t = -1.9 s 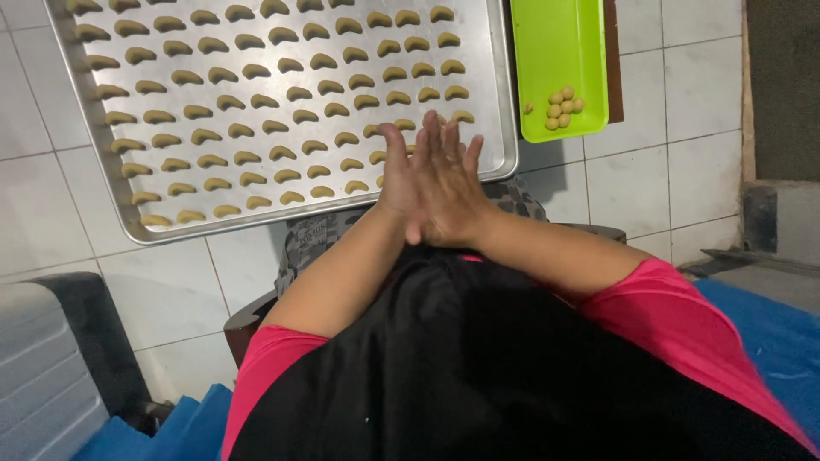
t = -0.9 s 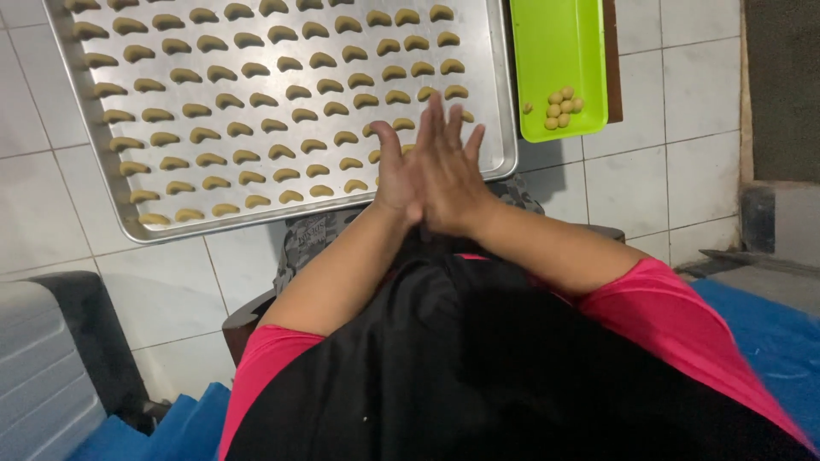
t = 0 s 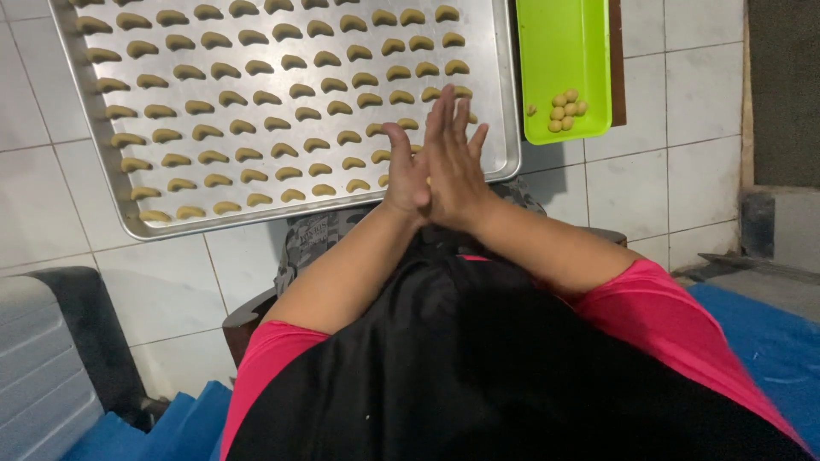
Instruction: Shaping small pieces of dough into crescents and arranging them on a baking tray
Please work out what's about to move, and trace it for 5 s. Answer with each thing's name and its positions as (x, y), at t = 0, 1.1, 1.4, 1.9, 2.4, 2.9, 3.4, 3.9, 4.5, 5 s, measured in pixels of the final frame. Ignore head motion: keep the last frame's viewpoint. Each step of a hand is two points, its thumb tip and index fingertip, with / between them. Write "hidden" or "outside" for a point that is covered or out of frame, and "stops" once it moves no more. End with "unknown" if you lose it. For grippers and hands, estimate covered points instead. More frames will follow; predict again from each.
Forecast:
small yellow dough piece: hidden hidden (450, 168) (469, 140) (470, 136) (470, 136) hidden hidden hidden hidden
small yellow dough piece: (559, 101) (559, 101) (559, 101) (559, 101) (559, 101) (504, 130) (436, 166) hidden hidden hidden
left hand: (381, 126)/(447, 89) (449, 138)/(452, 107) (439, 133)/(441, 117) (388, 118)/(400, 109) (400, 119)/(401, 110) (405, 119)/(406, 112) (417, 106)/(468, 116) (407, 133)/(482, 131) (400, 133)/(486, 127) (373, 131)/(455, 106)
right hand: (431, 152)/(464, 62) (449, 179)/(443, 174) (447, 172)/(445, 168) (469, 142)/(467, 132) (496, 129)/(498, 115) (547, 99)/(557, 97) (430, 170)/(431, 160) (431, 171)/(463, 70) (433, 169)/(472, 69) (400, 219)/(439, 124)

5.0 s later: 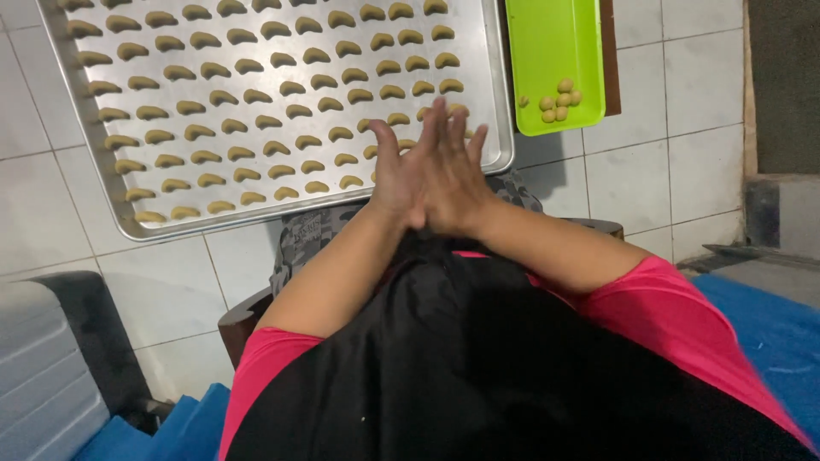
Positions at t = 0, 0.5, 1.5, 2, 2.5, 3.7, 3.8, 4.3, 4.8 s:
left hand: (363, 126)/(446, 99) (394, 130)/(450, 85) (399, 219)/(425, 102) (372, 108)/(462, 101) (379, 123)/(458, 116) (379, 130)/(451, 100) (387, 128)/(459, 92) (381, 126)/(457, 90) (377, 109)/(467, 103)
right hand: (392, 214)/(430, 117) (418, 190)/(448, 98) (411, 196)/(444, 96) (405, 200)/(444, 103) (409, 189)/(424, 84) (406, 147)/(453, 79) (401, 176)/(440, 100) (399, 148)/(461, 75) (403, 200)/(426, 96)

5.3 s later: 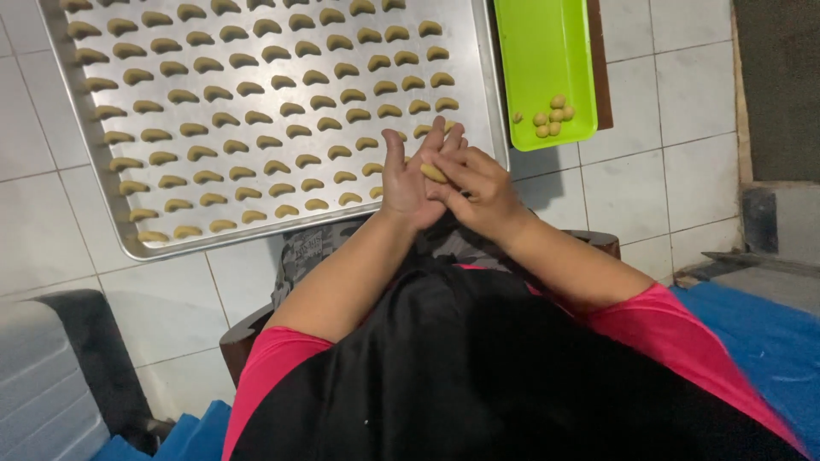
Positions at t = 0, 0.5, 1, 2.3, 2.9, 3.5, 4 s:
small yellow dough piece: (433, 172) (432, 82) (432, 3) outside outside outside hidden
small yellow dough piece: (541, 119) (541, 119) hidden hidden (447, 194) hidden hidden
left hand: (381, 134)/(441, 119) (437, 113)/(433, 96) (379, 75)/(384, 70) (414, 118)/(432, 112) (391, 133)/(476, 133) (391, 146)/(478, 143) (368, 146)/(451, 120)
right hand: (423, 189)/(429, 159) (439, 154)/(435, 154) (437, 11)/(435, 0) (534, 123)/(535, 114) (435, 184)/(437, 110) (423, 195)/(459, 93) (404, 248)/(429, 142)

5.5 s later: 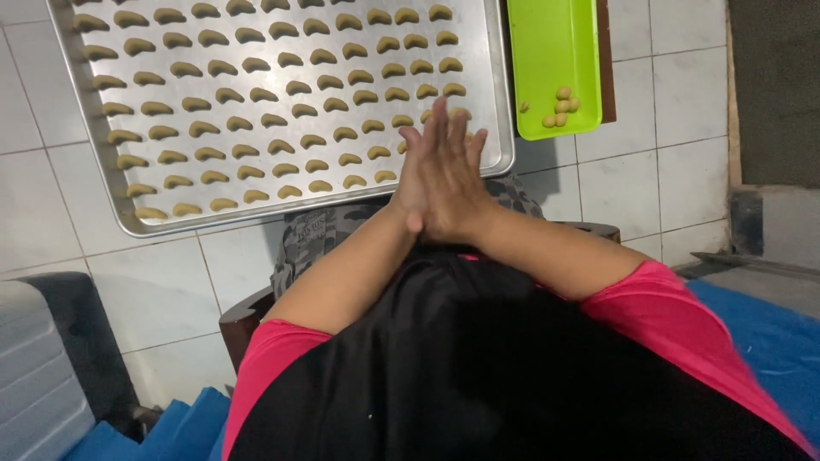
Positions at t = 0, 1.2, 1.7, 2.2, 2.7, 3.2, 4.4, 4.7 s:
small yellow dough piece: hidden hidden (436, 179) (437, 160) (438, 153) (436, 65) outside outside
left hand: (391, 234)/(437, 106) (394, 131)/(453, 108) (392, 127)/(451, 96) (387, 112)/(469, 105) (415, 101)/(427, 86) (398, 55)/(403, 53) (426, 78)/(433, 76) (442, 96)/(450, 93)
right hand: (424, 193)/(457, 98) (429, 140)/(476, 72) (429, 180)/(456, 90) (468, 152)/(455, 69) (440, 160)/(435, 147) (437, 75)/(437, 65) (554, 50)/(556, 37) (553, 98)/(559, 88)

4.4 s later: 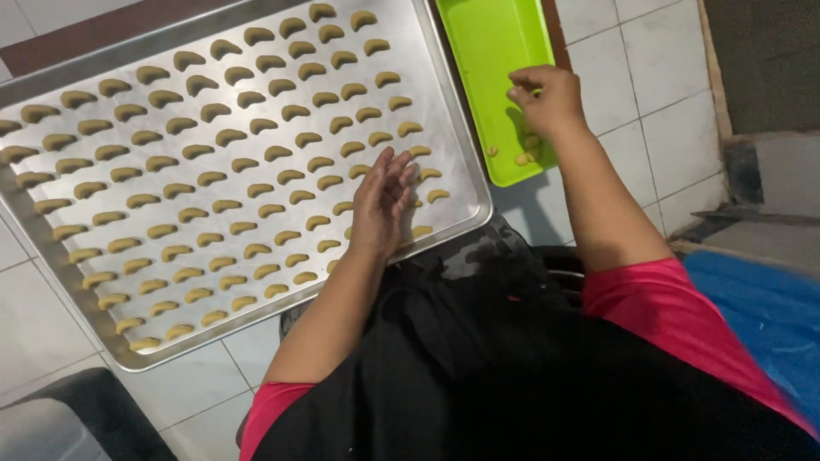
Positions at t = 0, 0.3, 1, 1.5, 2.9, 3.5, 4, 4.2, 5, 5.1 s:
small yellow dough piece: hidden hidden hidden hidden hidden hidden (422, 268) (427, 256) (444, 214) (444, 214)
small yellow dough piece: (530, 142) (530, 142) (530, 142) (530, 142) (530, 142) (530, 142) (530, 142) (530, 142) (487, 175) (481, 180)
left hand: (383, 166)/(391, 150) (403, 184)/(412, 166) (356, 229)/(394, 183) (365, 244)/(444, 232) (355, 244)/(417, 188) (361, 223)/(434, 183) (381, 227)/(392, 183) (420, 229)/(408, 190) (388, 188)/(378, 162) (391, 183)/(383, 157)
right hand: (511, 90)/(511, 76) (521, 130)/(525, 118) (393, 319)/(377, 235) (407, 270)/(428, 170) (413, 277)/(424, 173) (415, 284)/(411, 168) (420, 285)/(415, 269) (427, 263)/(425, 259) (508, 156)/(509, 143) (522, 139)/(530, 129)

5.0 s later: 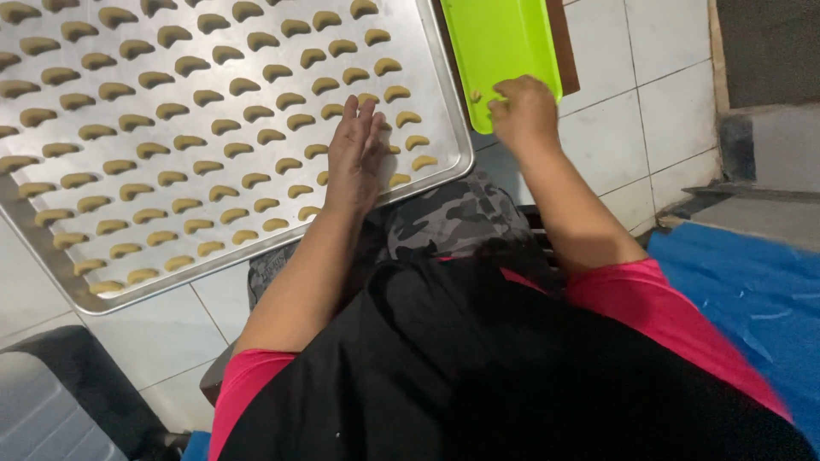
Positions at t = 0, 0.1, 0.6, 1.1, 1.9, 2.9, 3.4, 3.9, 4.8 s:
small yellow dough piece: (465, 121) (457, 124) (413, 142) hidden hidden hidden outside outside hidden
small yellow dough piece: (506, 107) (506, 107) (506, 107) (506, 107) (506, 107) (506, 107) hidden hidden (423, 162)
left hand: (361, 120)/(355, 100) (363, 113)/(359, 93) (370, 95)/(411, 85) (326, 134)/(399, 162) (324, 157)/(407, 101) (339, 54)/(337, 20) (289, 5)/outside (328, 43)/(320, 32) (358, 118)/(449, 110)
right hand: (493, 101)/(495, 87) (510, 85)/(518, 73) (406, 147)/(412, 132) (378, 176)/(390, 61) (370, 258)/(374, 137) (364, 111)/(360, 99) outside outside (434, 169)/(411, 84)

